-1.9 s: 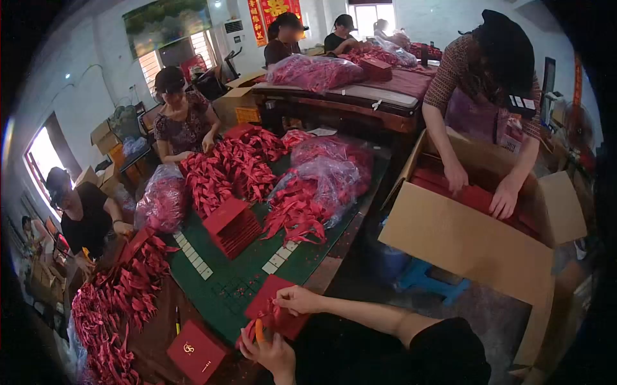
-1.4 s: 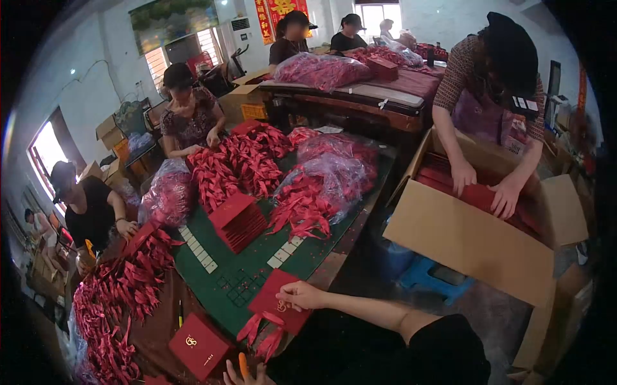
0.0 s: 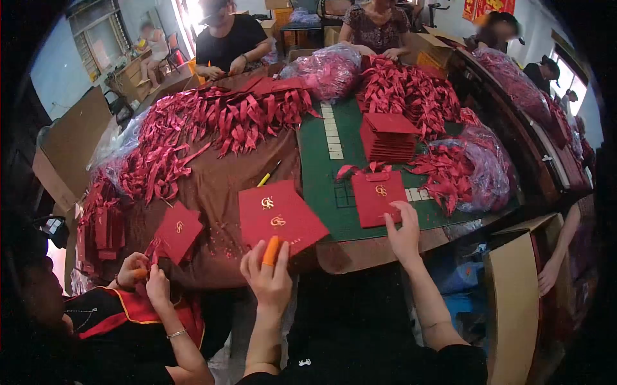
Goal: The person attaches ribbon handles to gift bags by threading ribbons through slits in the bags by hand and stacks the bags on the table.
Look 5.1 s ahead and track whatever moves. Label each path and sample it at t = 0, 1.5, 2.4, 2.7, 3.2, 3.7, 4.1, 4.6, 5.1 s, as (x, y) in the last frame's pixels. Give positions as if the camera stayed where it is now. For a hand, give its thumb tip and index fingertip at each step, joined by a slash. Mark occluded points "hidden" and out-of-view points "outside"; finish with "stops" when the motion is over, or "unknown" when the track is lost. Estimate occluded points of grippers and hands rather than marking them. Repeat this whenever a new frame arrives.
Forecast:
red gift bag with ribbon handles: (379, 198) (391, 206) stops
red gift bag with gold logo: (287, 227) (361, 253) (359, 258) (354, 257) (353, 255) (358, 257) (360, 255) stops
red ribbon: hidden hidden hidden (430, 170) (507, 217) (391, 241) (356, 236) (346, 233) (348, 227)
left hand: (280, 257)/(284, 244) (361, 245)/(347, 215) (357, 239)/(344, 222) (356, 238)/(343, 222) (353, 237)/(342, 223) (340, 238)/(338, 230) stops
right hand: (386, 216)/(393, 203) (407, 228)/(410, 218) (427, 196)/(423, 184) (428, 171)/(430, 169) (543, 221)/(549, 205) (387, 237)/(388, 231) (354, 238)/(358, 234) (349, 240)/(352, 237) (349, 233)/(351, 235)

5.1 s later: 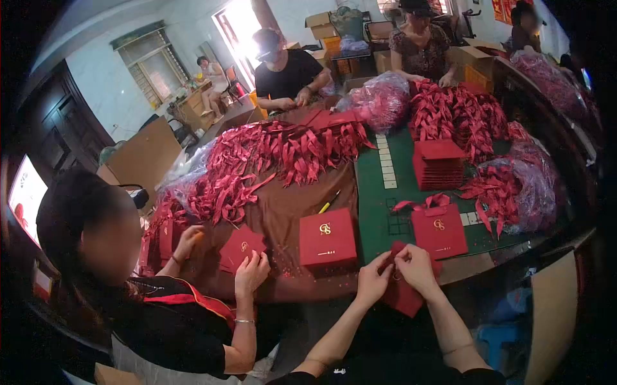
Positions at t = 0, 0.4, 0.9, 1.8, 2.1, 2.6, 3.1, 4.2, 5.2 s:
red gift bag with gold logo: (407, 279) (410, 278) (413, 279) (423, 276) (425, 276) (426, 278) (424, 267) stops
red ribbon: (396, 252) (396, 251) (399, 252) (411, 258) (398, 263) (449, 277) (426, 294) (411, 260) (407, 272)
left hand: (391, 264)/(388, 251) (393, 265)/(390, 250) (394, 268)/(392, 255) (397, 266)/(399, 259) (374, 274)/(377, 265) (411, 282)/(404, 261) (405, 269)/(404, 248) (391, 284)/(393, 276) (395, 285)/(403, 277)
right hand: (396, 258)/(398, 260) (398, 257)/(401, 257) (398, 259)/(402, 259) (410, 262)/(413, 260) (409, 266)/(415, 264) (409, 265)/(413, 260) (437, 322)/(432, 325) (408, 280)/(411, 276) (406, 280)/(410, 279)

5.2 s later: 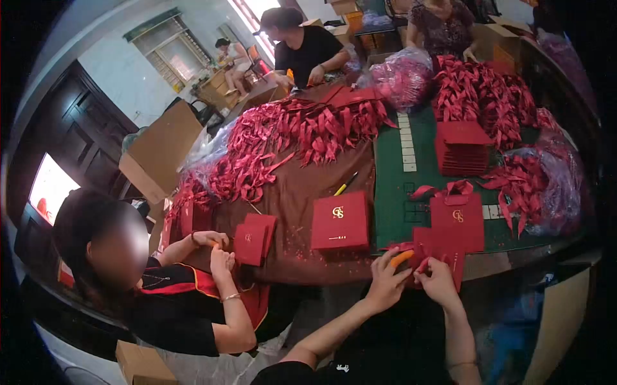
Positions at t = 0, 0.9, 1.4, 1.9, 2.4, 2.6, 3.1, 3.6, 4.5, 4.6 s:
red gift bag with gold logo: (434, 258) (430, 269) (430, 270) (428, 274) (435, 268) (434, 261) (430, 260) (425, 268) stops
red ribbon: (418, 265) (398, 274) (386, 277) (380, 284) (398, 268) (421, 251) (400, 257) hidden hidden hidden
red ribbon: hidden hidden hidden hidden hidden hidden (521, 223) (442, 232) (419, 247) (420, 246)
left hand: (404, 278)/(412, 270) (391, 282)/(392, 275) (368, 279)/(371, 272) (358, 290)/(365, 281) (355, 267)/(353, 252) (405, 276)/(411, 257) (401, 263)/(402, 246) (396, 267)/(396, 256) (402, 255)/(403, 248) (401, 256)/(403, 248)
right hand: (417, 274)/(420, 273) (422, 277)/(428, 288) (430, 269)/(430, 285) (423, 305)/(421, 283) (439, 245)/(444, 234) (428, 241)/(435, 224) (509, 234)/(511, 235) (431, 238)/(431, 235) (413, 251)/(415, 251) (412, 250)/(415, 251)

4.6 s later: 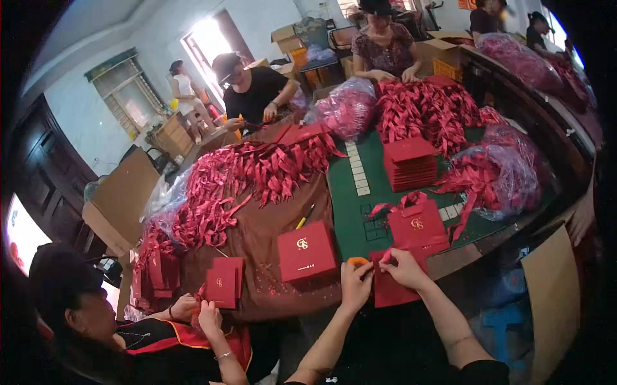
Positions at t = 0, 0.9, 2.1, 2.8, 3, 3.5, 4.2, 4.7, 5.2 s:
red ribbon: (387, 258) (391, 253) (401, 270) (390, 268) (390, 268) (391, 268) stops
left hand: (371, 272)/(371, 264) (370, 273)/(372, 265) (392, 289)/(381, 267) (373, 299)/(373, 289) (374, 299)/(373, 289) (373, 299)/(372, 291) (379, 298)/(381, 290) (384, 300)/(383, 292) (386, 301)/(384, 292)
right hand: (380, 264)/(383, 264) (384, 258)/(381, 249) (421, 272)/(417, 261) (391, 286)/(391, 283) (392, 285)/(396, 281) (390, 295)/(391, 289) (391, 294)/(392, 292) (396, 293)/(395, 291) (419, 297)/(416, 284)

